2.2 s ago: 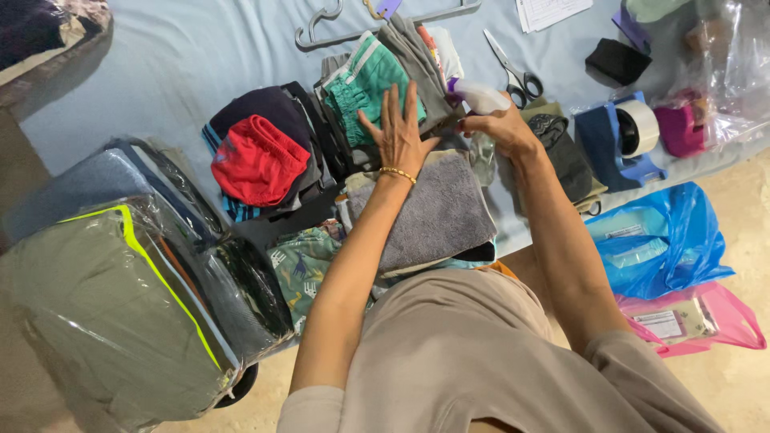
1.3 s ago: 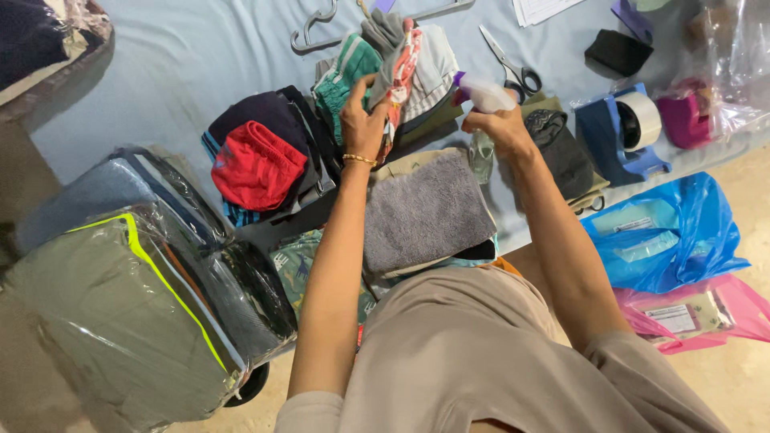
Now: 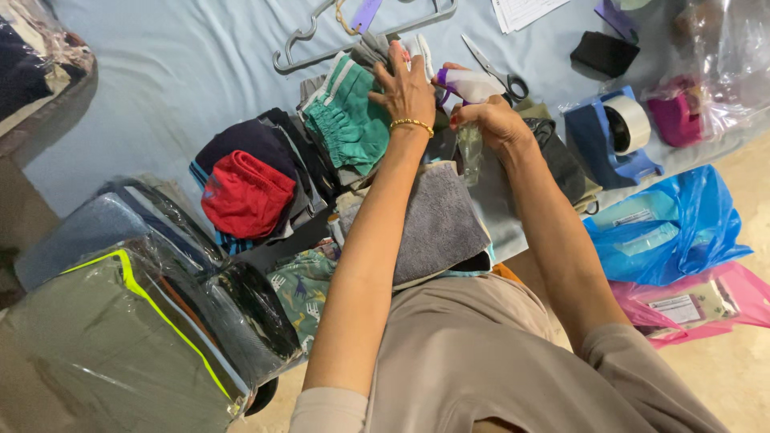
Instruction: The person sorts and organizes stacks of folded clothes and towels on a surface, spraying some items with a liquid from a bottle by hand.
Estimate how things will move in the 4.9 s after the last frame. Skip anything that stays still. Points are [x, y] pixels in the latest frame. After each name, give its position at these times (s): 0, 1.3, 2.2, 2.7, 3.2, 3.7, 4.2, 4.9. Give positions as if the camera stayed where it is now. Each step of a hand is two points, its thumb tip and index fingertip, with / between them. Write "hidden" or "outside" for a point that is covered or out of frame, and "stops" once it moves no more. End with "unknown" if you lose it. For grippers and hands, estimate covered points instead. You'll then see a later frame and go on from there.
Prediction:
clear spray bottle with white and purple trigger: [472, 114] [471, 124] [471, 126] [482, 127] [468, 137] [464, 129] [485, 131] [471, 42]
stack of folded clothes with teal shorts on top: [367, 106] [362, 108] [358, 106] [358, 97] [355, 95] [360, 96] [373, 89] [381, 99]
left hand: [426, 87]/[418, 59] [424, 102]/[409, 58] [429, 145]/[406, 78] [394, 113]/[384, 74] [390, 112]/[380, 72] [412, 130]/[400, 78] [417, 109]/[386, 59] [434, 197]/[411, 166]
right hand: [461, 120]/[447, 69] [456, 127]/[439, 84] [457, 124]/[441, 92] [466, 122]/[451, 86] [444, 138]/[444, 136] [443, 130]/[444, 126] [466, 123]/[453, 99] [466, 54]/outside

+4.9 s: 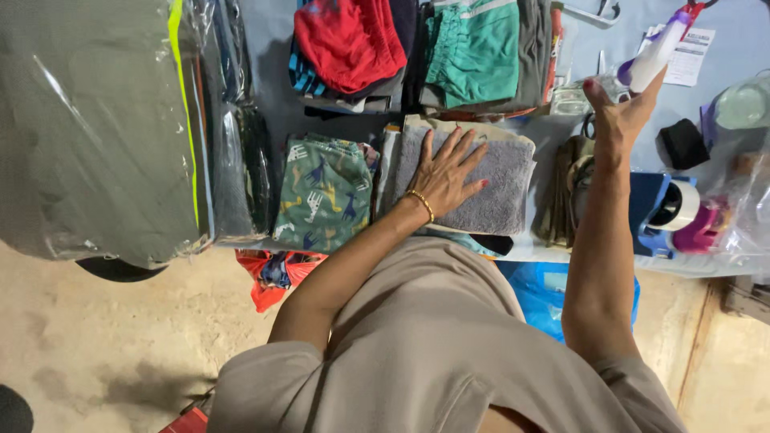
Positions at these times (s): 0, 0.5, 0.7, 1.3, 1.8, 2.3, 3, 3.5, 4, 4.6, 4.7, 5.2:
clear spray bottle with white and purple trigger: [614, 82] [581, 111] stops
small grey towel: [467, 180] [467, 180] [467, 180] [467, 180] [466, 159] [461, 180] [469, 185] [503, 178] [456, 173] [451, 183] [452, 187] [448, 215]
folded beige garment: [463, 125] [463, 125] [463, 125] [463, 125] [453, 180] [450, 151] stops
left hand: [483, 185]/[482, 146] [457, 195]/[452, 150] [461, 190]/[456, 148] [370, 193]/[358, 160] [409, 200]/[413, 189] [407, 178]/[417, 180] [431, 194]/[405, 159] [454, 173]/[446, 148] [385, 214]/[360, 186] [397, 214]/[382, 191] [390, 228]/[381, 213] [369, 266]/[373, 262]
right hand: [590, 91]/[644, 61] [471, 183]/[490, 149] [477, 184]/[495, 152] [436, 199]/[456, 160] [457, 189]/[461, 168] [422, 234]/[443, 181] [419, 212]/[441, 178] [530, 226]/[547, 218] [520, 223]/[542, 206] [505, 247]/[513, 235] [506, 277]/[512, 264] [523, 304]/[522, 285]

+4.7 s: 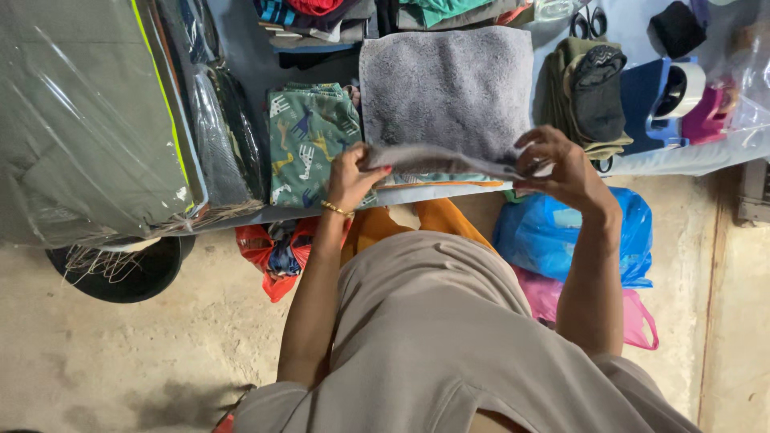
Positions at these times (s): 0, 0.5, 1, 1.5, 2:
small grey towel: [445, 106] [448, 126] [451, 87] [445, 102] [445, 108]
left hand: [388, 171]/[376, 158] [377, 204]/[380, 197] [378, 123]/[362, 92] [365, 145]/[366, 147] [372, 156]/[374, 147]
right hand: [515, 185]/[519, 171] [539, 202]/[534, 185] [538, 112]/[548, 80] [530, 139]/[530, 110] [530, 160]/[540, 115]

